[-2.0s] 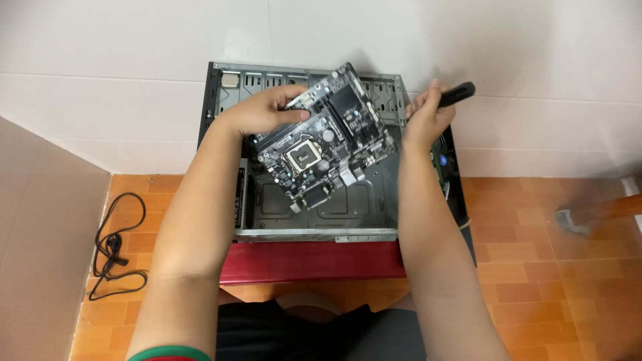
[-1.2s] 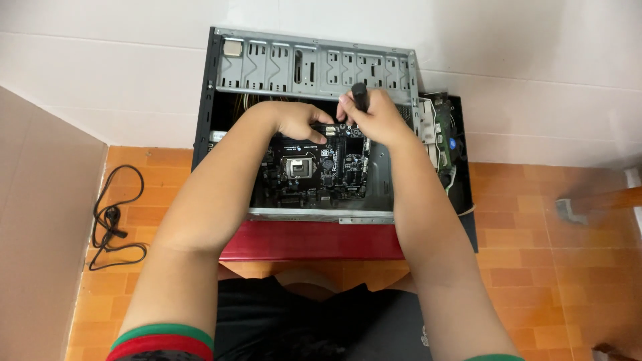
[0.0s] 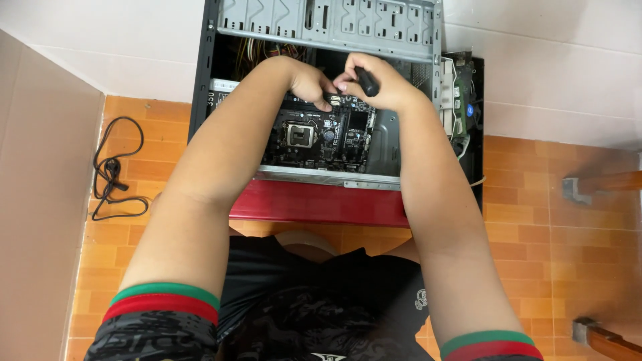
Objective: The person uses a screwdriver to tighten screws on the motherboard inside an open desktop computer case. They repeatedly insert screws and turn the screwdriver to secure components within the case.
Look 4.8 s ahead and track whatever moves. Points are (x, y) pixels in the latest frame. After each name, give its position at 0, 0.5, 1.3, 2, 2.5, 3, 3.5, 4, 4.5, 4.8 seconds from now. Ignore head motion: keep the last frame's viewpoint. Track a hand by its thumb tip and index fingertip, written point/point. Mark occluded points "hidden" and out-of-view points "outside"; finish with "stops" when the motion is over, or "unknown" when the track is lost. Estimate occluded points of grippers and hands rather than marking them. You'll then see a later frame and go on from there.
black-handled screwdriver: (365, 81) (349, 91) (349, 92) (344, 96) (343, 96) (342, 97) (344, 98) (346, 88) stops
left hand: (329, 110)/(335, 92) (331, 112)/(335, 105) (331, 114)/(325, 105) (323, 112)/(309, 103) (321, 112)/(314, 99) (320, 114)/(314, 104) (318, 118)/(307, 103) (317, 114)/(308, 104) (310, 110)/(308, 103) (309, 109)/(310, 106)
right hand: (340, 86)/(355, 80) (333, 104)/(343, 96) (336, 104)/(353, 82) (333, 106)/(347, 94) (336, 103)/(347, 100) (331, 105)/(346, 88) (334, 114)/(341, 100) (344, 102)/(343, 88) (341, 98)/(343, 89) (342, 99)/(342, 94)

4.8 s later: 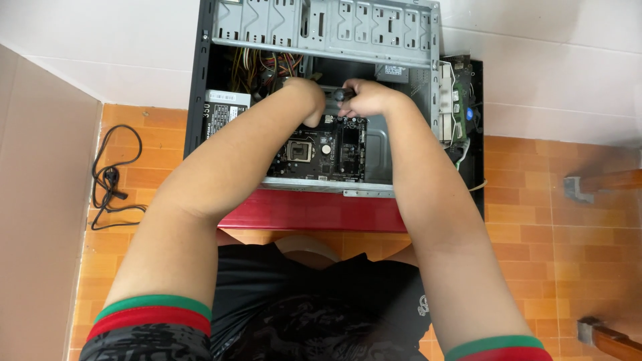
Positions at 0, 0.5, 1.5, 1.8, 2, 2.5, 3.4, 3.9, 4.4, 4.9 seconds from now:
black-handled screwdriver: (344, 94) (345, 93) (354, 86) (394, 88) (447, 121) (502, 195) (434, 211) (430, 207) (434, 208) (487, 182)
left hand: (307, 114)/(307, 111) (321, 122)/(316, 110) (318, 112)/(327, 115) (318, 111)/(328, 116) (321, 112)/(328, 115) (326, 115)/(331, 114) stops
right hand: (340, 104)/(340, 98) (336, 99)/(340, 95) (332, 93)/(353, 91) (372, 90)/(367, 113) (425, 109)/(394, 121) (488, 176)/(461, 182) (422, 216)/(434, 211) (419, 217)/(432, 211) (421, 216)/(435, 210) (464, 185)/(460, 181)

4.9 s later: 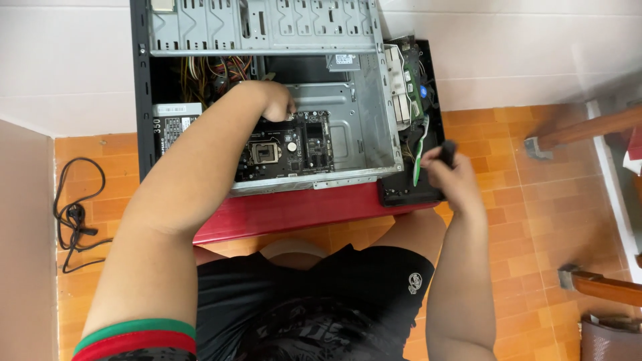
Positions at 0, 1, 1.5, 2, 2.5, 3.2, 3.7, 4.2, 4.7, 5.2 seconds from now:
black-handled screwdriver: (446, 154) (342, 25) (346, 30) (346, 28) (349, 32) (372, 32) (363, 33) (359, 35) stops
small silver screw: hidden (325, 41) (330, 45) (322, 42) (316, 38) (313, 44) (308, 35) stops
left hand: (286, 116)/(290, 113) (298, 103)/(306, 87) (321, 83)/(295, 79) (321, 51)/(323, 35) (315, 44)/(317, 35) (313, 46)/(311, 40) (308, 37)/(307, 32) (308, 36)/(305, 34) stops
right hand: (426, 162)/(422, 159) (326, 41)/(325, 47) (332, 43)/(333, 53) (323, 36)/(328, 52) (319, 37)/(320, 46) (381, 12)/(339, 29) (357, 26)/(348, 27) (351, 31)/(340, 31) (343, 30)/(342, 31) (344, 33)/(335, 29)

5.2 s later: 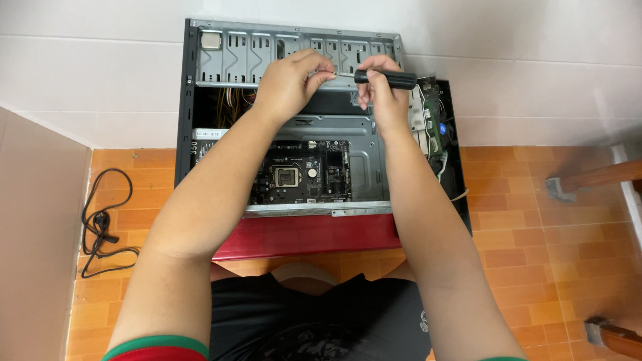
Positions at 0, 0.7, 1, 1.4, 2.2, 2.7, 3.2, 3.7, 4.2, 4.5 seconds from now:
black-handled screwdriver: (380, 78) (377, 80) (375, 80) (377, 80) (338, 113) (333, 117) stops
left hand: (333, 74)/(330, 71) (328, 72)/(327, 71) (327, 73)/(324, 73) (328, 79)/(322, 76) (310, 152)/(309, 141) (311, 152)/(306, 143) (306, 150)/(306, 143) (308, 148)/(311, 142) (303, 146)/(310, 144) (302, 146)/(311, 144)
right hand: (369, 74)/(361, 71) (360, 74)/(345, 69) (359, 75)/(345, 76) (359, 79)/(347, 82) (325, 123)/(324, 125) (320, 130)/(321, 132) stops

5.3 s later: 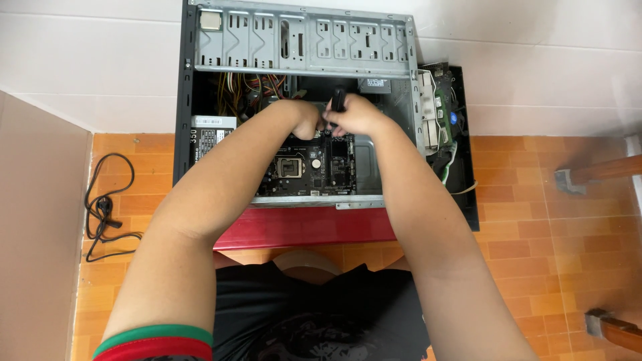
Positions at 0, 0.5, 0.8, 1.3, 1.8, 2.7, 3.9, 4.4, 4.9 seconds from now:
black-handled screwdriver: (337, 102) (338, 112) (335, 119) (332, 122) (331, 116) (329, 115) (333, 100) (330, 106) (331, 106)
right hand: (325, 114)/(326, 115) (330, 123)/(332, 125) (335, 136)/(336, 131) (335, 136)/(333, 134) (330, 133)/(332, 130) (327, 132)/(328, 127) (325, 113)/(322, 109) (324, 117)/(317, 104) (324, 117)/(318, 105)

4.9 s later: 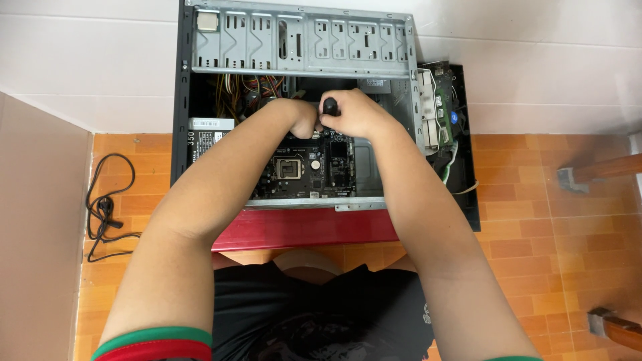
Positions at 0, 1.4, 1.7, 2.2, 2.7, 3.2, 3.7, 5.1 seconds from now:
right hand: (323, 119)/(318, 106) (322, 121)/(322, 114) (321, 120)/(322, 113) (323, 122)/(328, 117) (323, 105)/(328, 108) (326, 104)/(324, 96) (329, 103)/(327, 98) (323, 105)/(329, 101)

